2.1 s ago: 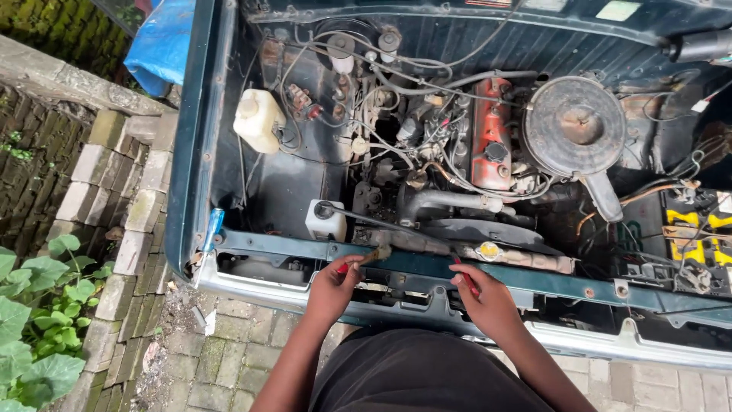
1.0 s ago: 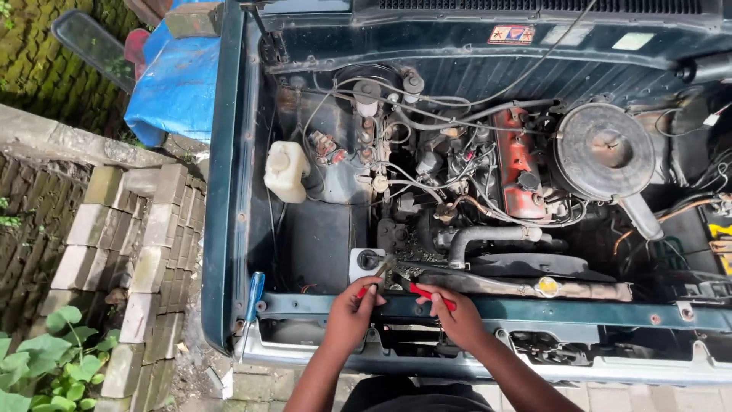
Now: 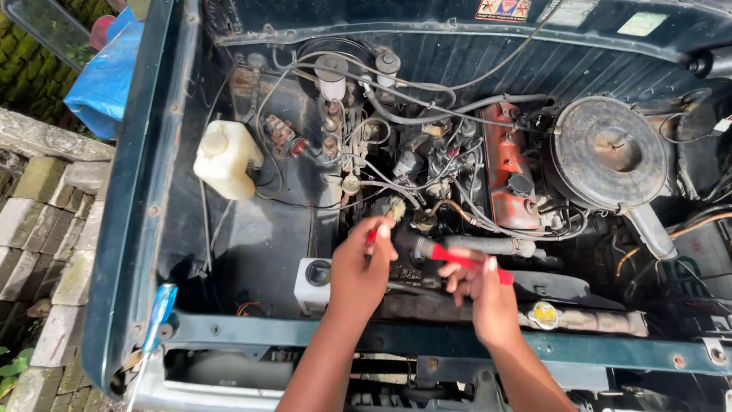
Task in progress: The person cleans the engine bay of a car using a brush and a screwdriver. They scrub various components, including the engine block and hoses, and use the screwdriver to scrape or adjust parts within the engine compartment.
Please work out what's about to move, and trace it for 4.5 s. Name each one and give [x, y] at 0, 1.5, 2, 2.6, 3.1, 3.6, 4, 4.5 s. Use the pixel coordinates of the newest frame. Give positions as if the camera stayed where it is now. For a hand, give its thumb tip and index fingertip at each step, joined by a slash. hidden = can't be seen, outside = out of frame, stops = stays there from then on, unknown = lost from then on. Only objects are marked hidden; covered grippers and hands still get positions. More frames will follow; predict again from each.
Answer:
red-handled brush with pale brass bristles: [383, 224] [405, 150] [406, 148] [409, 151] stops
red-handled brush with dark bristles: [460, 260] [435, 159] [456, 152] [530, 141] [510, 155] [504, 157] [493, 161] [489, 156]
left hand: [382, 229]/[395, 230] [413, 145]/[401, 150] [417, 140]/[404, 150] [417, 145]/[408, 161] stops
right hand: [493, 259]/[451, 252] [442, 150]/[430, 161] [471, 150]/[454, 143] [533, 139]/[528, 142] [506, 154]/[511, 158] [499, 155]/[505, 161] [487, 159]/[496, 165] [483, 157]/[486, 158]

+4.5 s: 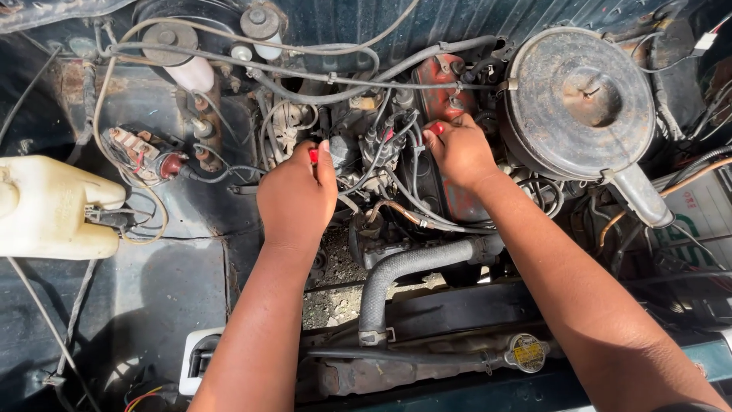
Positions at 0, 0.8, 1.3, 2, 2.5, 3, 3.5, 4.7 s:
red-handled brush with dark bristles: [433, 132] [431, 126] [427, 131] [438, 123] [459, 123] [449, 144] [429, 174] [424, 180]
right hand: [425, 135]/[431, 135] [422, 131]/[433, 137] [421, 133]/[427, 133] [431, 123]/[437, 140] [458, 121]/[463, 140] [444, 137]/[459, 149] [426, 175]/[438, 178] [425, 184]/[420, 178]

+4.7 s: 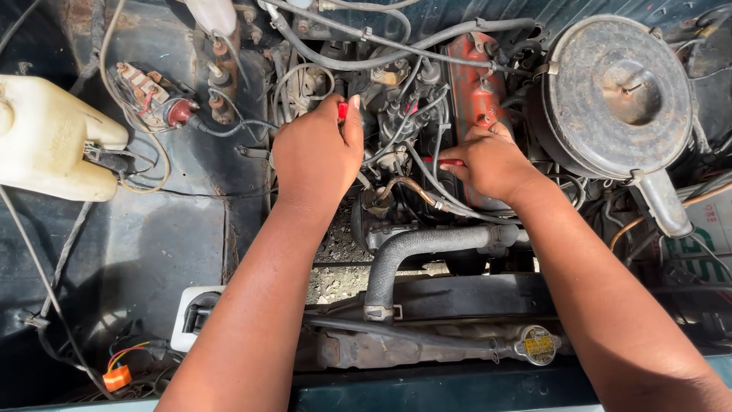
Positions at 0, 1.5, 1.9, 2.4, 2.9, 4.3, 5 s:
red-handled brush with pale brass bristles: [343, 110] [347, 112] [346, 112] [346, 114] [346, 113] [391, 155] [385, 139]
red-handled brush with dark bristles: [444, 162] [444, 160] [438, 152] [437, 154] [430, 164] [434, 158] [449, 143]
left hand: [356, 104]/[344, 120] [357, 107]/[344, 112] [358, 106]/[343, 109] [358, 107]/[345, 112] [357, 107]/[344, 111] [399, 152]/[390, 166] [394, 140]/[384, 152]
right hand: [445, 167]/[439, 160] [440, 171]/[439, 160] [442, 161]/[443, 147] [436, 162]/[435, 152] [437, 171]/[435, 162] [439, 165]/[435, 159] [460, 150]/[449, 142]

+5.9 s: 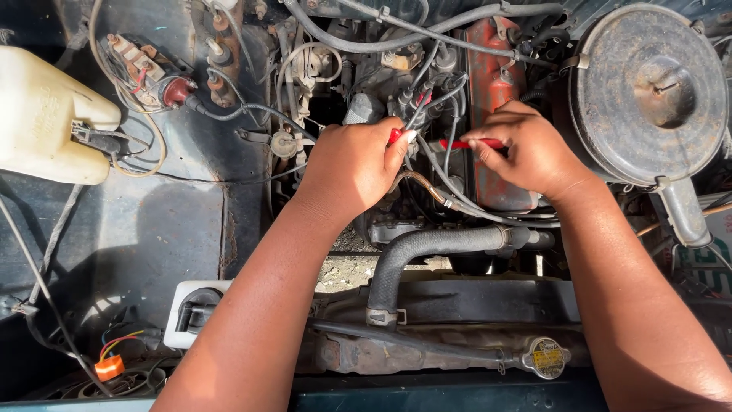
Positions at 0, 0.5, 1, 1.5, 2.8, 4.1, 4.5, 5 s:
red-handled brush with dark bristles: [467, 144] [462, 154] [469, 160] [495, 125] [483, 109] [458, 122] [512, 110] [480, 155]
left hand: [406, 137]/[390, 152] [409, 145]/[394, 158] [415, 148]/[404, 155] [411, 143]/[397, 157] [409, 142]/[398, 148] [407, 137]/[393, 147] [411, 140]/[393, 151] [415, 143]/[404, 146]
right hand: [469, 146]/[463, 145] [463, 157]/[462, 149] [458, 168]/[459, 157] [499, 112]/[501, 115] [482, 106]/[484, 105] [464, 118]/[467, 115] [523, 92]/[521, 102] [476, 157]/[473, 149]

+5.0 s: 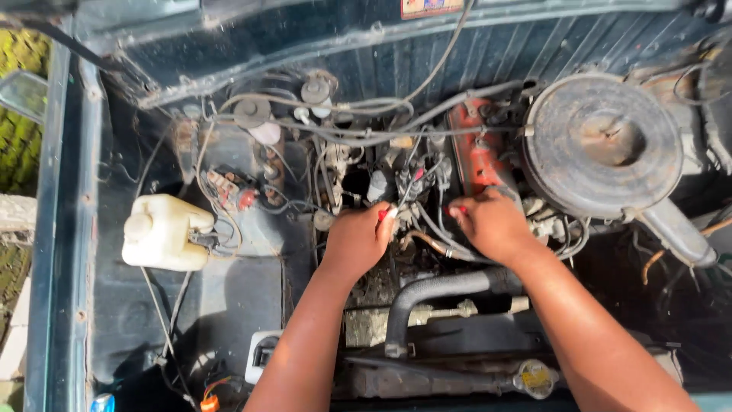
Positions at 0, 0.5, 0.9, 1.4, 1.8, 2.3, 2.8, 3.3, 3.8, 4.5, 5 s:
red-handled brush with pale brass bristles: [384, 214] [393, 221] [413, 186] [416, 189] [419, 187] [421, 187] [397, 182] [394, 182] [454, 190] [482, 219] [486, 220]
red-handled brush with dark bristles: [460, 212] [454, 214] [455, 212] [477, 177] [481, 179] [475, 189] [472, 191] [475, 202] [514, 166] [528, 157] [508, 170]
left hand: [391, 217]/[389, 218] [405, 219]/[401, 216] [428, 182]/[421, 184] [429, 183]/[417, 183] [430, 179]/[418, 181] [433, 180]/[422, 182] [400, 174]/[402, 182] [399, 176]/[400, 182] [458, 197]/[462, 189] [485, 228]/[497, 221] [492, 228]/[502, 222]
right hand: [455, 214]/[455, 207] [451, 220]/[453, 213] [449, 214]/[456, 211] [479, 177]/[474, 171] [479, 180]/[475, 174] [476, 186]/[476, 182] [496, 177]/[473, 186] [484, 183]/[476, 195] [520, 161]/[516, 166] [538, 150]/[528, 156] [527, 158]/[512, 164]

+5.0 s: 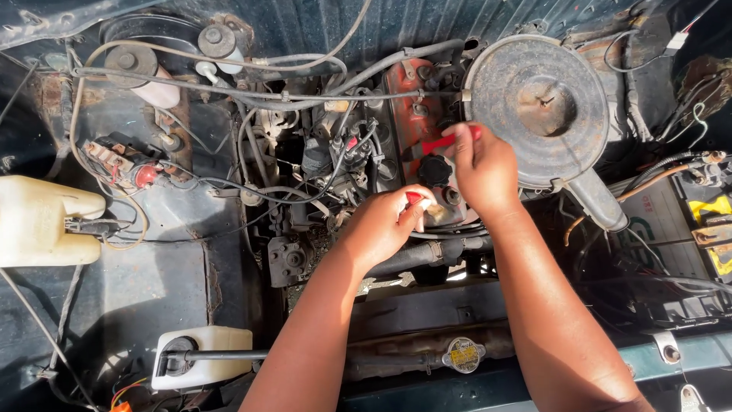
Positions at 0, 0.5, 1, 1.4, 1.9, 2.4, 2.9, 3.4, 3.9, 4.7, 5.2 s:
red-handled brush with pale brass bristles: [416, 199] [416, 201] [406, 190] [415, 196] [415, 196] [413, 195] [414, 201] [411, 192] [390, 170] [360, 157] [359, 158]
red-handled brush with dark bristles: [441, 142] [445, 138] [458, 136] [439, 139] [436, 138] [440, 136] [459, 126] [458, 128] [456, 133] [434, 150] [425, 149]
left hand: [422, 208]/[433, 201] [420, 209]/[431, 201] [410, 197]/[415, 192] [418, 204]/[430, 198] [418, 203]/[429, 195] [418, 202]/[425, 196] [418, 208]/[426, 207] [412, 203]/[425, 195] [393, 179]/[401, 169] [365, 162]/[368, 155] [366, 160]/[368, 153]
right hand: [461, 129]/[447, 135] [452, 133]/[447, 137] [461, 129]/[457, 132] [440, 139]/[434, 133] [434, 143]/[429, 135] [444, 137]/[435, 135] [473, 125]/[456, 123] [471, 126]/[456, 123] [460, 131]/[450, 133] [426, 144]/[423, 142] [416, 145]/[417, 143]

